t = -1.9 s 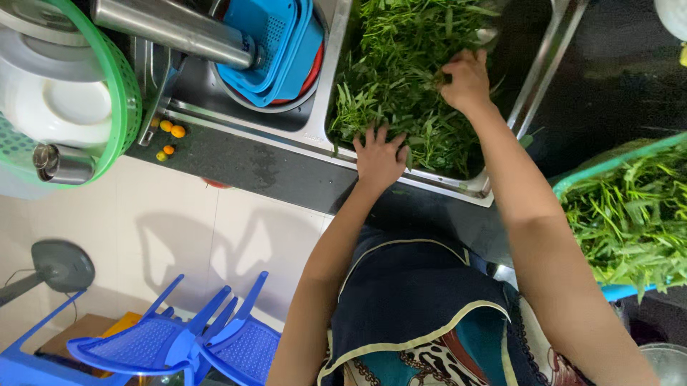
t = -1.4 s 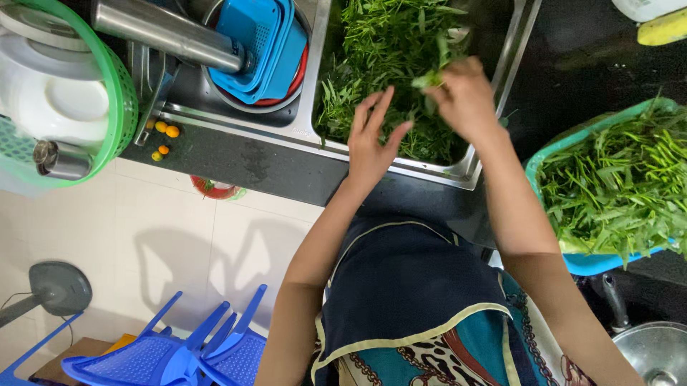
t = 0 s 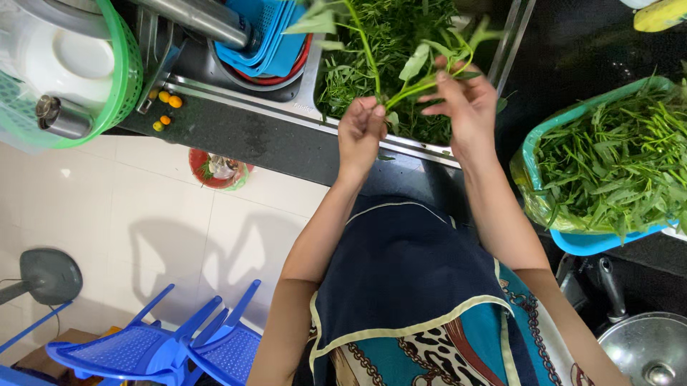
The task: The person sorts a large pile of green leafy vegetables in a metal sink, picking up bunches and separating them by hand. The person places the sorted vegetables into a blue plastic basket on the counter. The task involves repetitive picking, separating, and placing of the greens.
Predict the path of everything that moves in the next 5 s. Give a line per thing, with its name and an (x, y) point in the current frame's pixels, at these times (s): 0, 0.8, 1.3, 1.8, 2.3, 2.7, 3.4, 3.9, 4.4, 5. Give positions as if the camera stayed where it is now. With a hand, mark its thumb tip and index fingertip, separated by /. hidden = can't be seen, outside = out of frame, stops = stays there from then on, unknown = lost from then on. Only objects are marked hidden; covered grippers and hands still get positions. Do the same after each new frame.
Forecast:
bunch of trimmed water spinach: (395, 75) (410, 54) (374, 70) (394, 75) (429, 72) (423, 105) (437, 119) (437, 119) (424, 61) (434, 80)
left hand: (383, 108)/(381, 104) (390, 113)/(389, 107) (370, 101)/(367, 101) (389, 109)/(387, 107) (378, 118)/(378, 113) (370, 115)/(372, 109) (408, 122)/(415, 117) (411, 132)/(414, 128) (396, 121)/(394, 126) (392, 122)/(389, 130)
right hand: (439, 77)/(442, 63) (413, 121)/(411, 114) (564, 58)/(560, 60) (433, 96)/(429, 90) (438, 99)/(427, 74) (433, 105)/(431, 102) (424, 113)/(418, 116) (428, 110)/(423, 113) (414, 66)/(420, 57) (428, 86)/(432, 79)

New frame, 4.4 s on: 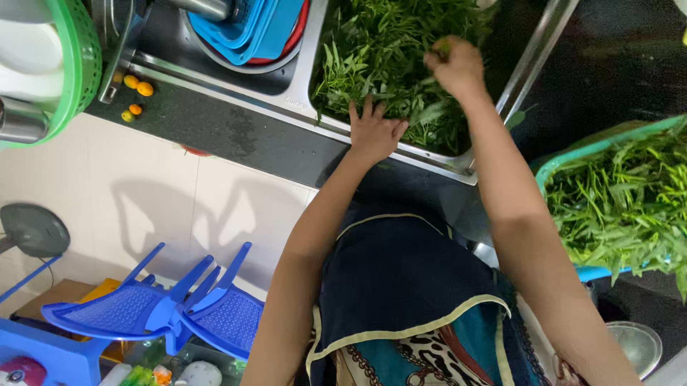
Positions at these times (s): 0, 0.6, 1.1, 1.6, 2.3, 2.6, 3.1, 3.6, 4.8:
bunch of trimmed water spinach: (443, 49) (450, 65) (498, 101) (469, 143) (460, 150) (481, 159) (439, 168) (476, 191) (520, 190)
long leafy water spinach stems: hidden hidden (458, 80) (443, 118) (426, 113) (437, 103) (469, 127) (451, 102) (457, 109)
left hand: (404, 123)/(401, 123) (399, 124)/(395, 128) (391, 120)/(395, 98) (396, 124)/(401, 112) (385, 112)/(385, 97) (380, 105)/(389, 109) (413, 128)/(418, 137) (403, 118)/(405, 130) (402, 112)/(407, 126)
right hand: (431, 54)/(439, 43) (443, 72)/(448, 63) (482, 104)/(488, 90) (455, 143)/(459, 126) (449, 155)/(461, 127) (474, 161)/(511, 113) (440, 167)/(435, 149) (478, 169)/(477, 165) (499, 165)/(501, 159)

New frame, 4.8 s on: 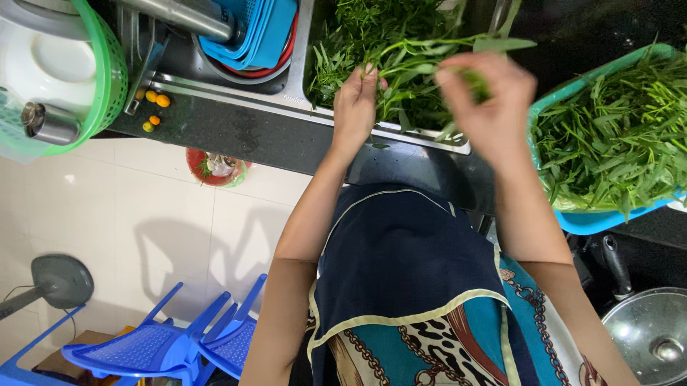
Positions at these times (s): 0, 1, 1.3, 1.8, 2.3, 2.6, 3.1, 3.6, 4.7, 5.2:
bunch of trimmed water spinach: (472, 90) (409, 119) (412, 121) (421, 129) (431, 122) (425, 114) (428, 111) (435, 117) (466, 110) (478, 101)
long leafy water spinach stems: (421, 60) (399, 61) (383, 49) (401, 56) (387, 58) (394, 57) (410, 61) (423, 65) hidden hidden
left hand: (372, 68)/(381, 86) (374, 73)/(384, 64) (361, 61)/(371, 64) (378, 75)/(384, 81) (372, 72)/(374, 87) (374, 73)/(381, 90) (378, 75)/(384, 89) (382, 77)/(391, 88) (407, 101)/(392, 66) (384, 94)/(378, 83)
right hand: (449, 70)/(449, 64) (404, 120)/(376, 102) (404, 115)/(398, 101) (400, 109)/(407, 108) (434, 83)/(434, 93) (402, 101)/(407, 86) (411, 94)/(408, 76) (418, 87)/(418, 86) (454, 69)/(447, 73) (470, 63)/(467, 71)

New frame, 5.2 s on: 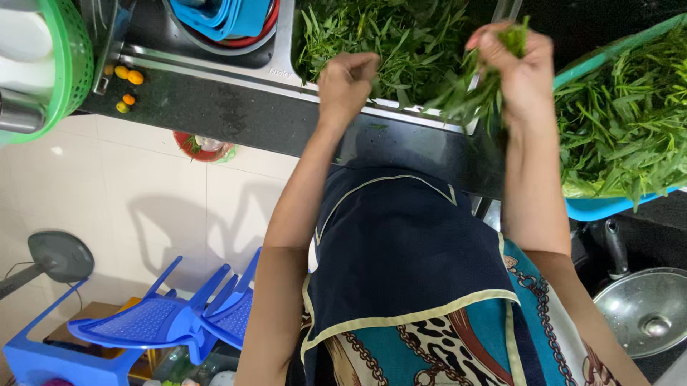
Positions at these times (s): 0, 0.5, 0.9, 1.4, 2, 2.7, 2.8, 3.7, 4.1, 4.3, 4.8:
bunch of trimmed water spinach: (485, 81) (469, 91) (423, 88) (434, 98) (471, 70) (473, 84) (479, 80) (430, 100) (441, 96) (426, 101) (458, 89)
left hand: (380, 69)/(373, 55) (373, 82)/(370, 75) (362, 84)/(362, 73) (378, 81)/(378, 74) (356, 85)/(335, 48) (358, 79)/(358, 70) (355, 76)/(356, 67) (365, 66)/(365, 55) (365, 76)/(367, 46) (400, 89)/(391, 65) (335, 66)/(327, 53)
right hand: (479, 37)/(474, 46) (445, 64)/(446, 64) (404, 78)/(402, 65) (405, 77)/(404, 62) (457, 40)/(456, 37) (459, 55)/(456, 46) (463, 52)/(462, 41) (406, 77)/(406, 68) (423, 54)/(429, 47) (403, 67)/(409, 62) (441, 56)/(441, 57)

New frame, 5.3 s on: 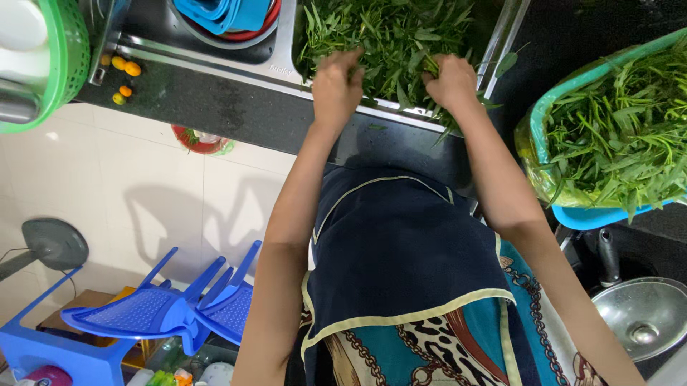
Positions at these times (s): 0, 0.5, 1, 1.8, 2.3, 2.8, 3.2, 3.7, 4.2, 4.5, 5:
bunch of trimmed water spinach: (442, 86) (472, 88) (450, 87) (428, 85) (463, 100) (478, 106) (496, 93) (463, 113) (448, 41) (452, 48) (455, 53)
left hand: (362, 73)/(361, 53) (390, 90)/(388, 89) (393, 70)/(389, 66) (379, 85)/(374, 82) (382, 80)/(373, 74) (378, 73)/(379, 74) (362, 72)/(366, 66) (400, 81)/(401, 58) (399, 87)/(399, 90) stops
right hand: (426, 76)/(429, 64) (461, 59)/(462, 51) (435, 67)/(434, 51) (402, 79)/(406, 58) (439, 88)/(458, 36) (458, 78)/(460, 64) (492, 62)/(489, 49) (433, 115)/(422, 98) (425, 37)/(430, 20) (428, 52)/(437, 46) (434, 42)/(442, 25)

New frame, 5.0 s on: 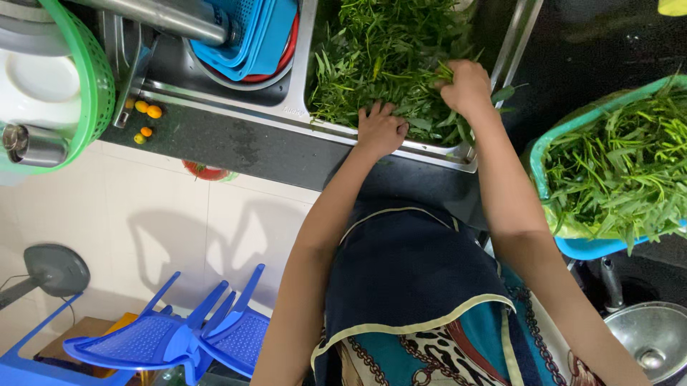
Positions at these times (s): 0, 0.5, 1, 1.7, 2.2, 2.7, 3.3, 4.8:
bunch of trimmed water spinach: (456, 94) (468, 135) (465, 143) (476, 157) (483, 141) (482, 109) (456, 103) (471, 157)
leafy water spinach sprig: hidden (416, 112) (418, 89) (440, 133) (443, 119) hidden hidden hidden
left hand: (402, 127)/(403, 127) (391, 114)/(394, 112) (382, 113)/(386, 113) (444, 157)/(435, 105) (418, 121)/(422, 108) (386, 129)/(378, 101) (375, 122)/(378, 110) (410, 135)/(429, 120)
right hand: (437, 84)/(444, 69) (442, 114)/(442, 99) (446, 127)/(439, 112) (472, 117)/(467, 118) (473, 100)/(467, 102) (474, 74)/(469, 76) (444, 101)/(445, 88) (458, 135)/(457, 120)

